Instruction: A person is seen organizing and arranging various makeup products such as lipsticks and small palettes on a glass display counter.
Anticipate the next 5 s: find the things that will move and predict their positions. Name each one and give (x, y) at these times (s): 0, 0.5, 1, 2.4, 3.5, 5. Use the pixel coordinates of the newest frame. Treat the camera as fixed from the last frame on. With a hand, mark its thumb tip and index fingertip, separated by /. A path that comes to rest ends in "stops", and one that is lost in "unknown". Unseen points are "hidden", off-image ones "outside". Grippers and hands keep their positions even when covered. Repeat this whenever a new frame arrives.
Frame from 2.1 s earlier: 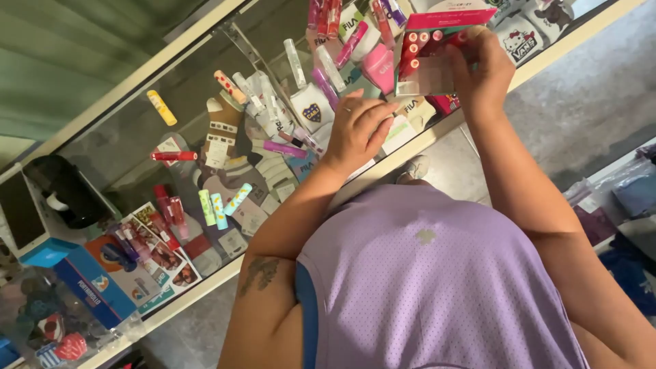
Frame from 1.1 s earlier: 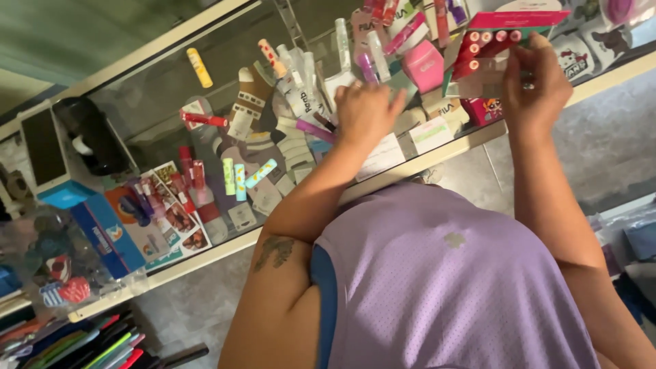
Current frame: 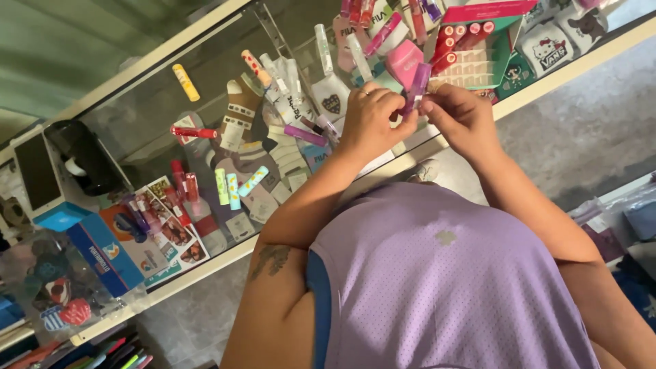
light purple lip gloss tube: (417, 88) (384, 89) (385, 90) (381, 98) stops
clear lip gloss tube with white cap: (296, 86) (296, 86) (296, 86) hidden (336, 83) hidden
left hand: (416, 112)/(399, 115) (391, 111)/(376, 109) (396, 105)/(375, 107) (306, 74)/(287, 66) (357, 87)/(352, 73) unknown
right hand: (420, 104)/(421, 95) (403, 121)/(407, 121) (405, 116)/(408, 125) (406, 119)/(411, 126) (406, 120)/(408, 125) (413, 122)/(414, 120)

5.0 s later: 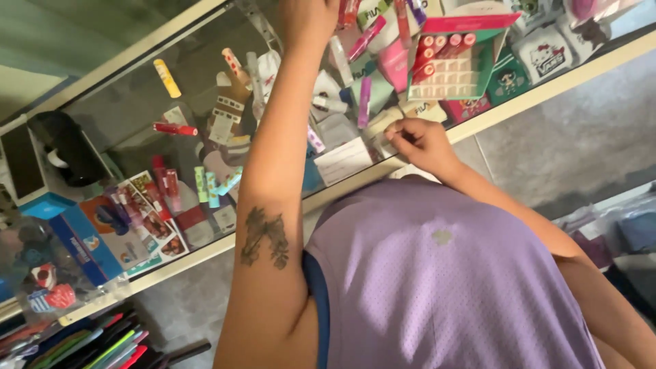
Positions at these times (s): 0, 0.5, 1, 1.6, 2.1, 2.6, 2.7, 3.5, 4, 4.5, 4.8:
bright red lip gloss tube: (350, 12) (350, 12) outside (372, 7) (358, 60) (384, 99) (388, 100) (425, 132) (465, 69) (459, 60) (458, 64)
right hand: (389, 135)/(392, 132) (401, 138)/(410, 139) (401, 143)/(411, 147) (396, 136)/(397, 139) (391, 132)/(394, 136) (395, 132)/(396, 132) (396, 132)/(396, 132) (424, 144)/(435, 127) (465, 71)/(477, 69) (454, 67)/(466, 69) (461, 75)/(479, 61)

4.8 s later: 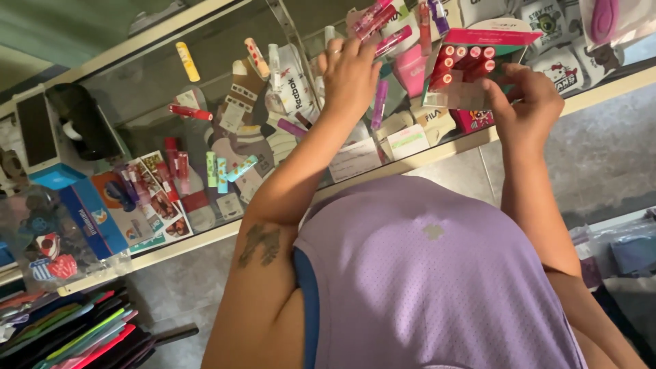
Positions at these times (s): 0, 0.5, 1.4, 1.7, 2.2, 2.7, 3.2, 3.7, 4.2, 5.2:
magenta lip gloss tube: (394, 41) (414, 48) (444, 154) (443, 157) (442, 148) (469, 130) (503, 65) (501, 59) stops
hot pink lip gloss tube: (372, 14) (372, 14) (372, 14) (372, 14) (372, 14) (372, 14) (372, 14) (372, 14) (376, 14) (397, 25)
left hand: (380, 66)/(375, 48) (409, 63)/(406, 51) (435, 154)/(441, 149) (431, 156)/(440, 155) (431, 151)/(436, 137) (435, 141)/(441, 120) (426, 137)/(437, 124) (412, 122)/(411, 120) (376, 27)/(362, 9) (393, 44)/(390, 34)
right hand: (486, 81)/(504, 70) (489, 102)/(494, 99) (447, 162)/(453, 143) (442, 166)/(450, 149) (443, 157)/(456, 143) (473, 133)/(490, 121) (501, 68)/(514, 61) (508, 69)/(511, 64) (513, 88)/(517, 83) (533, 104)/(533, 106)

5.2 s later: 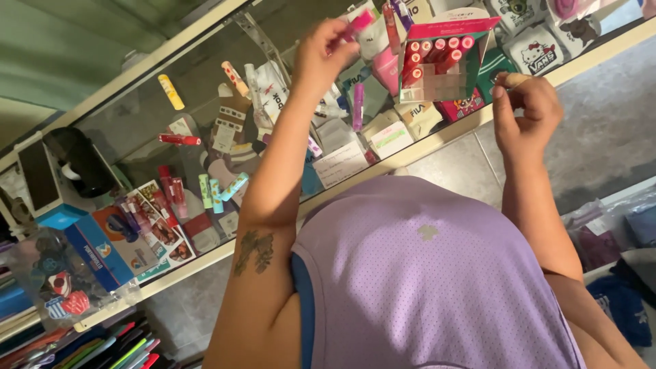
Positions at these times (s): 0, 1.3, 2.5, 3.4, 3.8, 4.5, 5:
hot pink lip gloss tube: (356, 27) (477, 61) (464, 55) stops
dark red lip gloss tube: (341, 30) (341, 30) (342, 35) (409, 106) (421, 129) (424, 126) (456, 86)
left hand: (357, 46)/(353, 36) (404, 130)/(418, 109) (333, 58)/(323, 46) (404, 110)/(409, 97) (417, 140)/(421, 120) (419, 135)/(422, 112) (402, 123)/(402, 104)
right hand: (499, 84)/(500, 86) (474, 65)/(485, 56) (497, 79)/(501, 76) (424, 122)/(437, 100) (419, 137)/(433, 123) (423, 135)/(438, 122) (462, 90)/(475, 83)

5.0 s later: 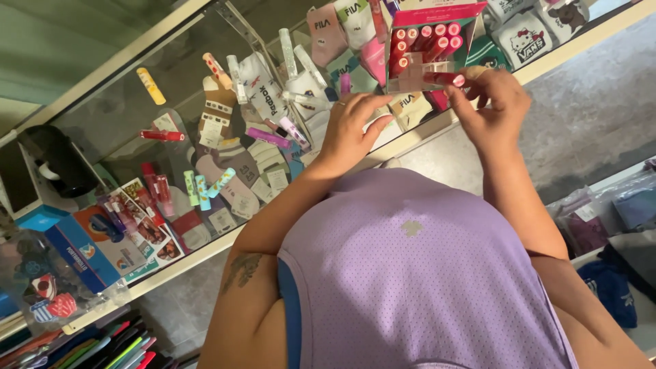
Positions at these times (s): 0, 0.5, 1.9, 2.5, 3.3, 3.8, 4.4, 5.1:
light purple lip gloss tube: (344, 87) (344, 87) (344, 87) (344, 87) (344, 87) (344, 87) (344, 87) (338, 99)
dark red lip gloss tube: (444, 79) (472, 26) (467, 27) stops
berry red lip gloss tube: (423, 36) (423, 36) (423, 36) (421, 34) (466, 46) stops
left hand: (390, 117)/(390, 99) (389, 116)/(390, 102) (410, 139)/(412, 99) (409, 138)/(405, 107) (408, 136)/(407, 104) (407, 136)/(407, 104) (405, 138)/(406, 112) (357, 118)/(331, 120)
right hand: (450, 83)/(463, 76) (469, 32)/(477, 23) (461, 27)/(465, 23) (416, 33)/(430, 28) (469, 50)/(479, 38) (461, 52)/(470, 40) (426, 95)/(429, 107) (411, 101)/(416, 115)

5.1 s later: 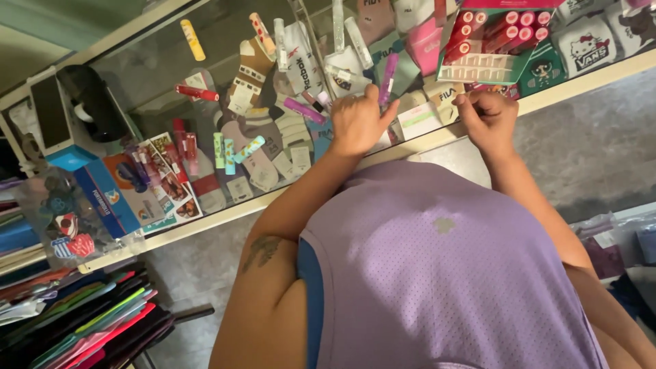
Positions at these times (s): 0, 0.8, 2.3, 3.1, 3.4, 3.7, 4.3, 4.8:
light purple lip gloss tube: (387, 80) (450, 105) (493, 23) stops
dark violet lip gloss tube: outside outside outside outside outside outside (424, 68) (452, 88)
coral lip gloss tube: (440, 11) (440, 11) (440, 11) (440, 11) (440, 11) (428, 26) (399, 60) (389, 83)
left hand: (399, 104)/(372, 102) (428, 117)/(437, 142) (437, 137)/(441, 114) (384, 92)/(371, 101) outside outside (424, 75)/(436, 60) (414, 92)/(419, 73)
right hand: (458, 94)/(461, 110) (470, 94)/(460, 82) (495, 58)/(496, 63) (447, 93)/(447, 114) (456, 92)/(450, 111) (458, 91)/(452, 109) (425, 116)/(448, 87) (460, 101)/(483, 83)

